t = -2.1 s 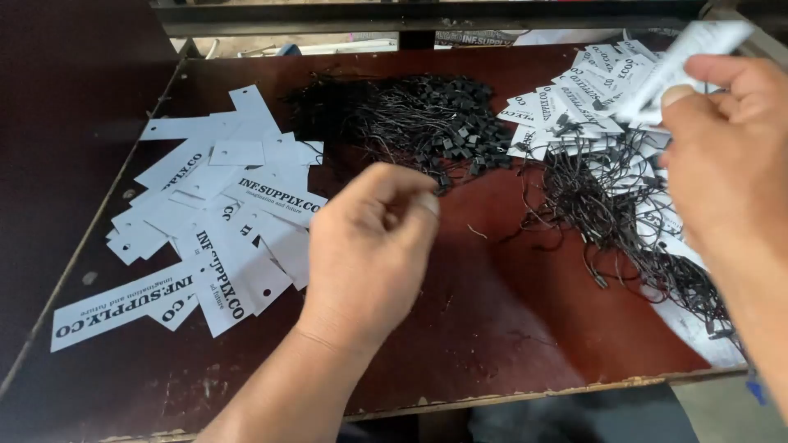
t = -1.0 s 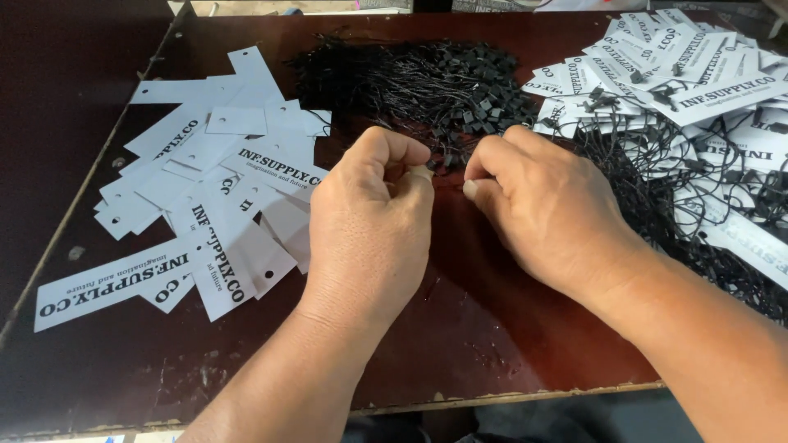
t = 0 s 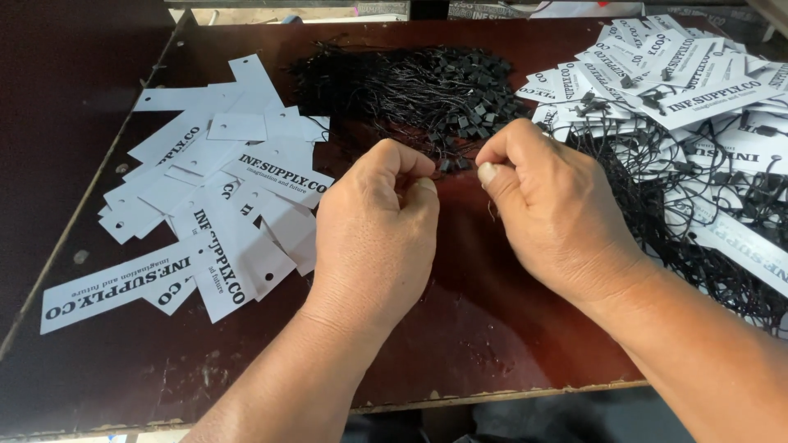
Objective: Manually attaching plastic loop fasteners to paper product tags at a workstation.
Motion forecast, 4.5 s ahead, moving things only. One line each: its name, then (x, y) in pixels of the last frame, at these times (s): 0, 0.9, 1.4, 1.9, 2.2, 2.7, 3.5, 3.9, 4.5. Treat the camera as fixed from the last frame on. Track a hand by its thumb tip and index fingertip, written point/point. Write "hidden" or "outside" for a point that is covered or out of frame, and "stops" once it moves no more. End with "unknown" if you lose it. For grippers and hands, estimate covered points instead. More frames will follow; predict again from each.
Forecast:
white printed paper tag: (240, 127) (240, 127) (240, 127) (240, 127) (240, 127) (240, 127) (258, 126) (209, 98) (441, 188)
black loop fastener: (490, 204) (488, 159) (468, 158) (461, 170) (454, 174) (490, 225) (491, 231) (492, 228) (474, 179)
left hand: (414, 185)/(434, 180) (456, 164)/(469, 164) (444, 155)/(452, 153) (412, 178)/(427, 196) (432, 182)/(454, 133) (398, 150)/(392, 121) (226, 139)/(204, 141) (160, 133)/(148, 102) (396, 171)/(400, 144)
right hand: (490, 169)/(490, 174) (514, 145)/(512, 151) (492, 182)/(476, 121) (498, 164)/(502, 179) (465, 188)/(467, 172) (478, 186)/(480, 198) (478, 182)/(480, 197) (482, 177)/(484, 190) (483, 175)/(488, 189)

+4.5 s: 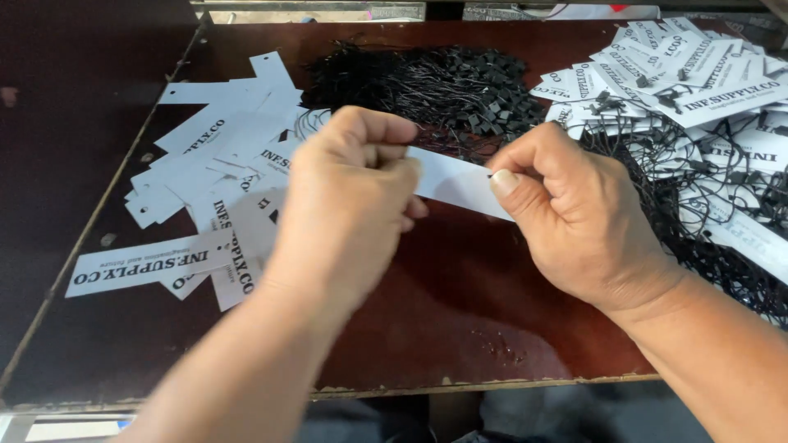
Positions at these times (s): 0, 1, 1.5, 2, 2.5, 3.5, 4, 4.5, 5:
white printed paper tag: (458, 183) (499, 230) (504, 241) (502, 220) (577, 79) (598, 66) (704, 75) (692, 90) (692, 90)
black loop fastener: (490, 176) (502, 157) (491, 170) (493, 162) (495, 154) (586, 170) (681, 144) hidden hidden
left hand: (413, 167)/(417, 140) (498, 151)/(509, 179) (477, 170)/(491, 189) (454, 152)/(457, 179) (444, 142)/(464, 155) (414, 189)/(429, 220) (405, 178)/(423, 188) (373, 155)/(389, 157) (383, 159)/(393, 167)
right hand: (499, 172)/(504, 186) (506, 168)/(511, 176) (508, 174)/(498, 189) (473, 202)/(466, 192) (529, 144)/(511, 169) (588, 126)/(571, 145) (736, 69)/outside (496, 172)/(479, 157) (486, 184)/(465, 144)

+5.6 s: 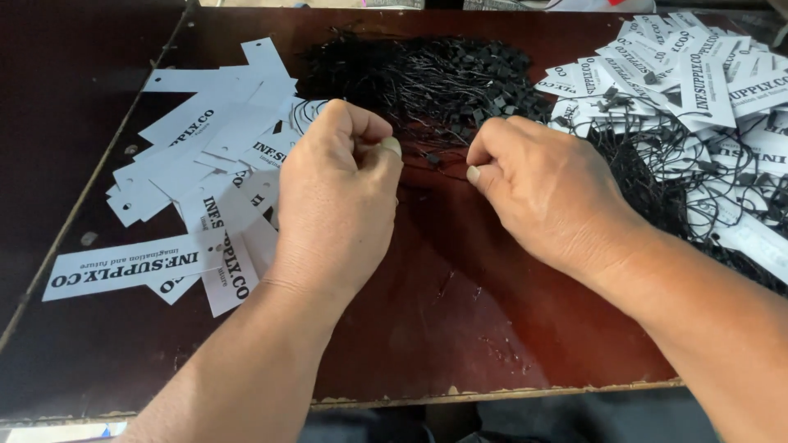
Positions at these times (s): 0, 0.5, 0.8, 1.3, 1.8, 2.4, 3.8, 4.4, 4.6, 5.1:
black loop fastener: (453, 176) (451, 176) (451, 173) (471, 150) (475, 154) (472, 163) (496, 151) (487, 137) (503, 154) (576, 172)
left hand: (377, 150)/(391, 153) (383, 153)/(396, 155) (383, 153)/(396, 157) (424, 172)/(429, 154) (434, 177)/(437, 149) (435, 179)/(436, 152) (468, 167)/(476, 166) (475, 148)/(459, 181) (495, 150)/(472, 189) (420, 129)/(423, 148)
right hand: (484, 167)/(482, 170) (474, 168)/(479, 166) (473, 159)/(484, 174) (503, 169)/(494, 170) (509, 176)/(498, 175) (502, 170)/(494, 173) (510, 169)/(496, 170) (504, 172)/(497, 139) (512, 164)/(512, 163) (612, 145)/(605, 146)

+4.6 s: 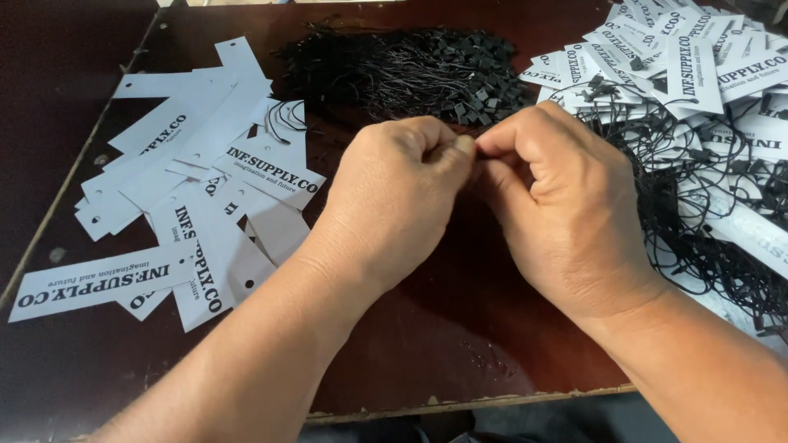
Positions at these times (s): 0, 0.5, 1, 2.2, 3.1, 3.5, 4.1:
white printed paper tag: (202, 135) (202, 135) (202, 135) (202, 135) (286, 113) (454, 191) (441, 187)
white printed paper tag: hidden hidden hidden hidden (293, 135) (342, 172) (430, 240)
black loop fastener: (475, 150) (555, 165) (468, 169) (454, 180) (465, 177) hidden hidden
left hand: (468, 146)/(444, 188) (392, 127)/(397, 146) (445, 155)/(444, 166) (436, 170)/(459, 135) (202, 122)/(243, 93) (407, 147)/(412, 131) (359, 152)/(371, 158)
right hand: (488, 160)/(486, 159) (592, 136)/(585, 137) (474, 173)/(470, 201) (452, 203)/(460, 214) (481, 178)/(479, 194) (485, 175)/(488, 192) (488, 167)/(493, 182)

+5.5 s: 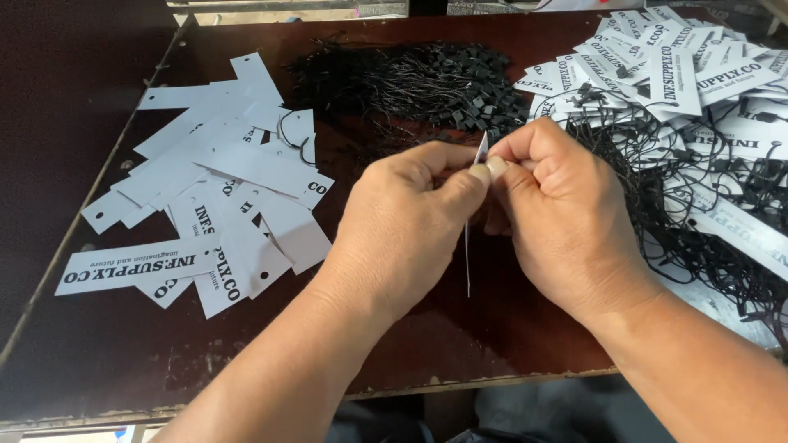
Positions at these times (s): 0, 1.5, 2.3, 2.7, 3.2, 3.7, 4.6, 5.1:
white printed paper tag: (472, 215) (449, 244) (457, 243) (444, 263) (455, 272) (431, 267) (612, 68) hidden
left hand: (487, 169)/(502, 184) (424, 157)/(427, 186) (392, 161)/(399, 189) (383, 186)/(369, 189) (398, 182)/(408, 180) (363, 149)/(373, 146) (262, 142)/(274, 131) (232, 144)/(244, 134)
right hand: (502, 163)/(488, 176) (451, 216)/(443, 181) (469, 199)/(425, 174) (451, 203)/(418, 162) (455, 221)/(426, 139) (448, 197)/(455, 208) (607, 97)/(627, 101) (681, 65)/(667, 84)

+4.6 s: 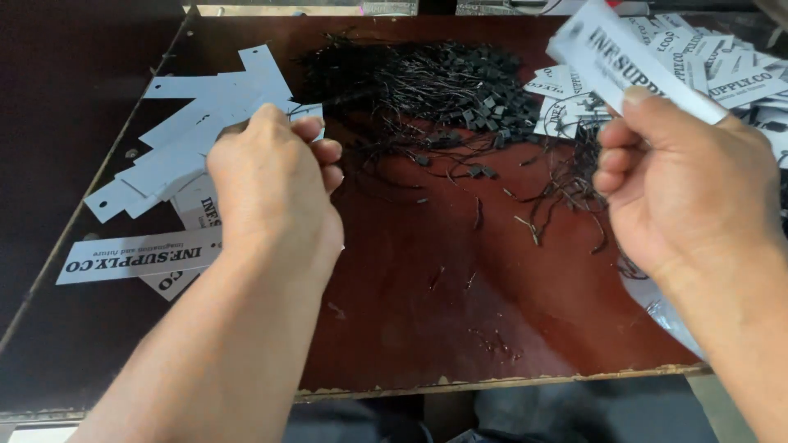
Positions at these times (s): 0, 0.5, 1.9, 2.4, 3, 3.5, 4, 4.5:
black loop fastener: hidden hidden (448, 144) (488, 117) (510, 115) (491, 139) (489, 168) (496, 212)
left hand: (278, 135)/(289, 124) (245, 135)/(257, 126) (438, 165)/(415, 171) (459, 133)/(464, 63) (372, 117)/(387, 134) (446, 132)/(465, 106) (471, 161)/(493, 127) (285, 146)/(206, 132)
right hand: (626, 100)/(646, 106) (699, 71)/(684, 89) (463, 142)/(472, 152) (504, 117)/(494, 110) (646, 121)/(648, 107) (539, 169)/(530, 126) (488, 192)/(490, 206) (497, 176)/(496, 190)

